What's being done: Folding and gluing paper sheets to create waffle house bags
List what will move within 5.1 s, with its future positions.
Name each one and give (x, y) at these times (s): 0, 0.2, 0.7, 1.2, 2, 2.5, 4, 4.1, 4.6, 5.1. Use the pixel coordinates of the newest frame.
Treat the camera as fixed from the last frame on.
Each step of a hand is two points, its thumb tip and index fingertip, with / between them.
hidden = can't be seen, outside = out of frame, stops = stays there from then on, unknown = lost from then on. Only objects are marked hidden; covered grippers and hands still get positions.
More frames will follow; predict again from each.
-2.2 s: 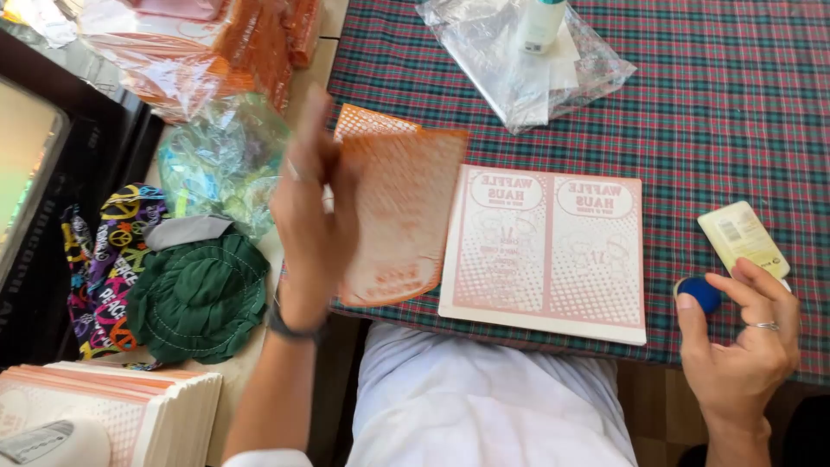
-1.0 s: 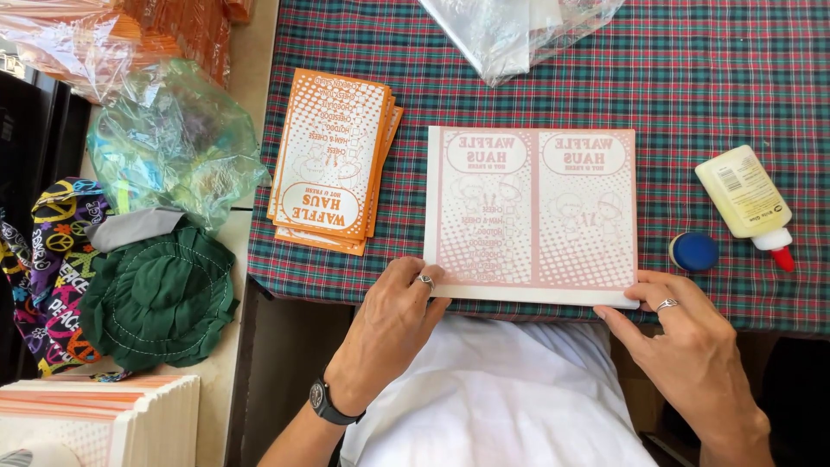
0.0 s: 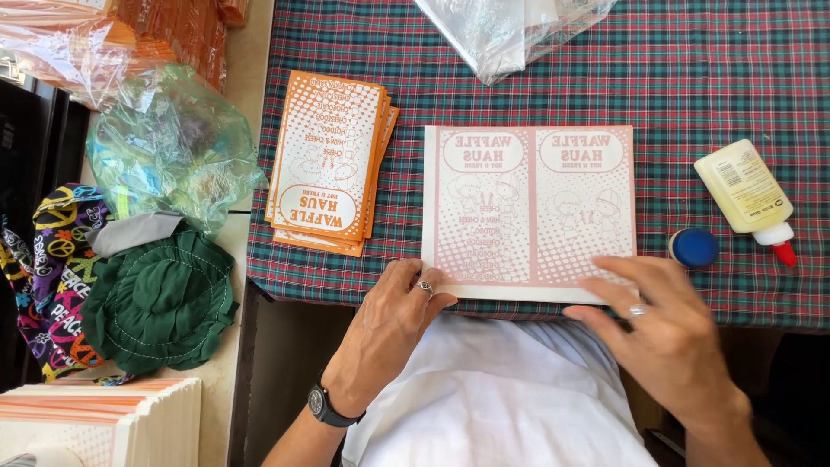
left hand: (450, 293)/(435, 279) (451, 299)/(436, 277) (450, 296)/(435, 275) (447, 293)/(432, 281) (454, 290)/(435, 273) (450, 294)/(434, 273) (438, 269)/(432, 278) (438, 268)/(432, 275) (428, 273)/(463, 273) (461, 312)/(476, 275)
right hand: (570, 312)/(582, 283) (532, 303)/(540, 284) (530, 295)/(540, 284) (530, 297)/(537, 280) (533, 285)/(543, 279) (528, 284)/(532, 287) (525, 276)/(537, 272) (527, 276)/(537, 271) (529, 275)/(537, 269) (531, 274)/(542, 273)

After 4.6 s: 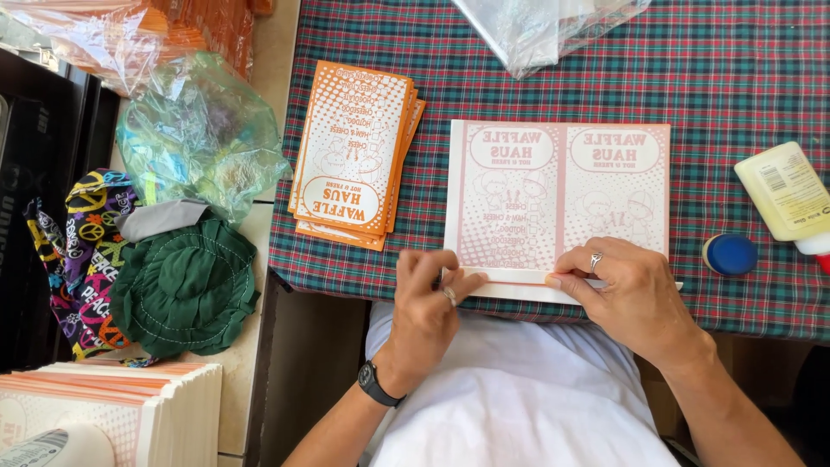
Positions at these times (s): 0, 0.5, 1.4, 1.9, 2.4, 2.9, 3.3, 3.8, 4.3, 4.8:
small round blue-lidded jar: (730, 254) (730, 254) (730, 254) (730, 254) (730, 254) (730, 254) (730, 254) (730, 254) (580, 298) (596, 299)
left hand: (449, 272)/(485, 273) (482, 313)/(499, 275) (515, 337)/(534, 276) (517, 340)/(549, 276) (524, 320)/(575, 278) (508, 308)/(578, 276) (479, 294)/(579, 274) (485, 298)/(575, 276) (510, 315)/(568, 277) (516, 316)/(567, 277)
right hand: (552, 278)/(560, 271) (554, 277)/(566, 276) (570, 279)/(579, 276) (617, 289)/(620, 285) (608, 284)/(622, 284) (631, 292)/(641, 284) (629, 289)/(645, 277) (722, 271)/(714, 266) (572, 318)/(576, 300) (582, 313)/(585, 297)

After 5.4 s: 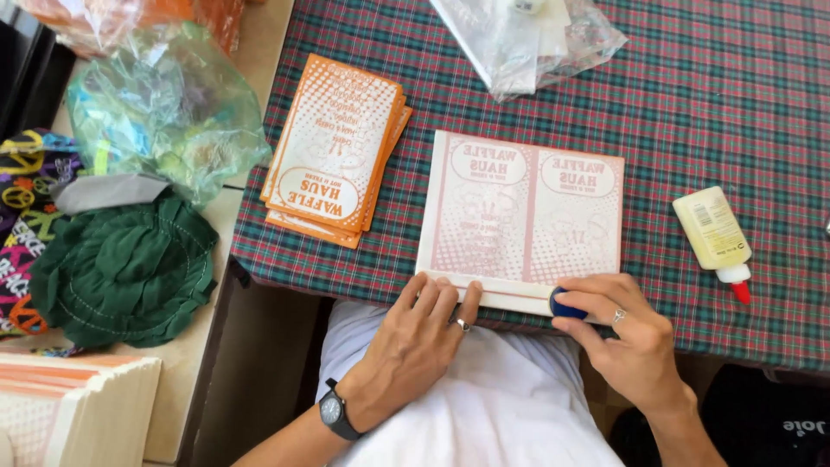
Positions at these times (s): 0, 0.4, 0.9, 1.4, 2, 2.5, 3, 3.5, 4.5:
small round blue-lidded jar: (567, 302) (520, 295) (480, 287) (463, 283) (415, 266) (418, 263) (402, 254) (484, 287) (529, 299)
left hand: (455, 310)/(477, 282) (454, 321)/(472, 280) (459, 327)/(468, 268) (476, 316)/(473, 276) (419, 281)/(413, 263) (424, 276)/(419, 257) (411, 273)/(404, 250) (478, 309)/(503, 291) (486, 315)/(484, 283)
right hand: (554, 320)/(558, 299) (506, 314)/(511, 290) (458, 306)/(480, 260) (505, 309)/(498, 292) (506, 302)/(503, 295) (507, 301)/(505, 294) (509, 303)/(505, 294) (517, 326)/(520, 293) (522, 307)/(531, 284)

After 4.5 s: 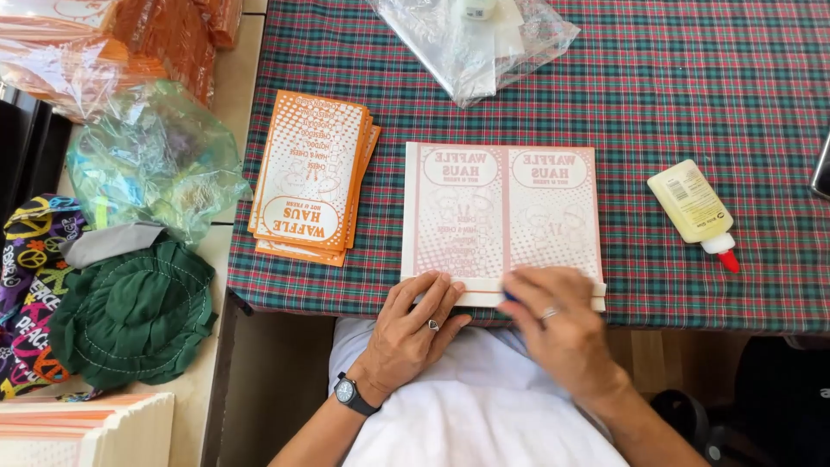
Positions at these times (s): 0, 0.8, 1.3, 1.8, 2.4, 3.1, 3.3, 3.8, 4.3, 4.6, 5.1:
pale pink printed paper sheet: (501, 218) (491, 219) (494, 221) (492, 219) (482, 223) (484, 196) (490, 198) (494, 196) (493, 193) stops
small round blue-lidded jar: (511, 294) (600, 291) (644, 277) (660, 270) stops
left hand: (468, 315)/(460, 285) (459, 296)/(452, 291) (431, 284)/(428, 315) (464, 279)/(451, 291) (419, 285)/(431, 273) (483, 285)/(479, 324) (489, 286)/(489, 316) (542, 273)/(521, 286) (540, 271)/(526, 274) stops
right hand: (501, 303)/(505, 280) (589, 299)/(600, 279) (639, 289)/(627, 259) (476, 286)/(482, 286) (542, 262)/(536, 260) (562, 287)/(567, 275) (565, 282)/(568, 276) (556, 289)/(562, 283) (572, 277)/(572, 280) stops

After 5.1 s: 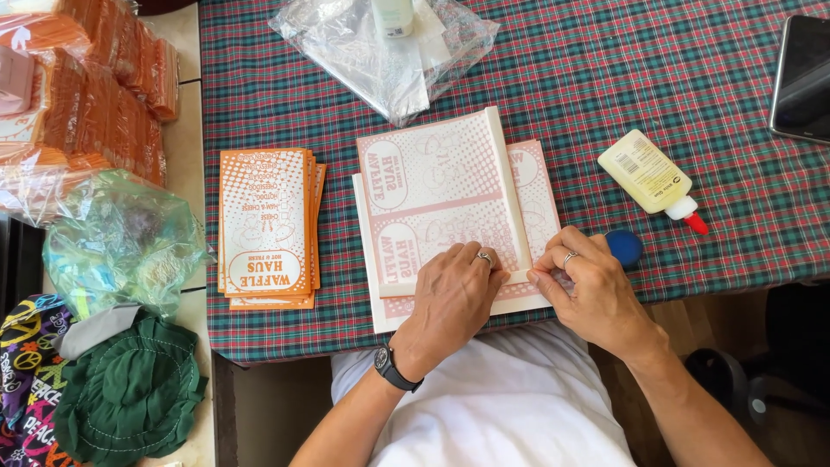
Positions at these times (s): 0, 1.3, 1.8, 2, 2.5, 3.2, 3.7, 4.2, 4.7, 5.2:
small round blue-lidded jar: (622, 248) (622, 248) (622, 248) (622, 248) (622, 248) (622, 248) (622, 248) (622, 248) (665, 221) (463, 302)
left hand: (500, 273)/(489, 278) (468, 285)/(450, 286) (404, 299)/(385, 305) (403, 298)/(386, 314) (400, 295)/(381, 313) (359, 300)/(384, 295) (403, 334)/(438, 302) (448, 311)/(424, 299) (650, 255)/(652, 261) (480, 325)/(478, 292)
right hand: (532, 270)/(540, 282) (518, 306)/(501, 287) (487, 322)/(475, 292) (483, 322)/(473, 293) (481, 319)/(471, 289) (484, 319)/(472, 289) (488, 321)/(471, 297) (493, 315)/(477, 291) (510, 312)/(512, 323) (496, 316)/(479, 292)

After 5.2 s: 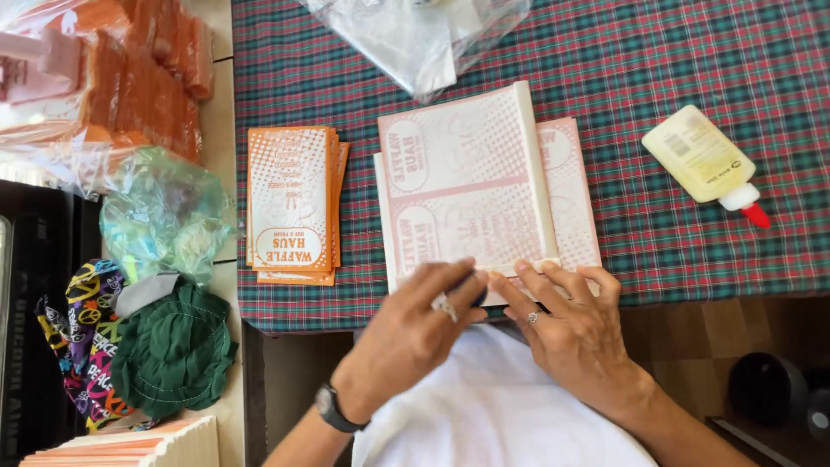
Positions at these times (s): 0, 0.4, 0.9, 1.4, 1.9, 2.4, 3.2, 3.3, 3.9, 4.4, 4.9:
pale pink printed paper sheet: (467, 185) (459, 190) (453, 188) (452, 193) (443, 199) (444, 194) stops
small round blue-lidded jar: (469, 285) hidden hidden hidden hidden hidden hidden hidden hidden (424, 283) (480, 281)
left hand: (485, 310)/(485, 276) (422, 298)/(425, 273) (429, 302)/(438, 272) (452, 303)/(446, 275) (491, 315)/(488, 282) (362, 281)/(346, 262) (486, 306)/(483, 274) (475, 300)/(469, 274) (484, 301)/(486, 283) (445, 302)/(434, 277) (453, 310)/(435, 281)
right hand: (507, 302)/(491, 276) (502, 305)/(490, 280) (500, 305)/(484, 279) (501, 308)/(484, 283) (495, 328)/(530, 257) (502, 321)/(524, 259) (506, 319)/(527, 250) (506, 320)/(525, 252) (502, 319)/(525, 253) (496, 323)/(516, 257) (464, 315)/(480, 280)

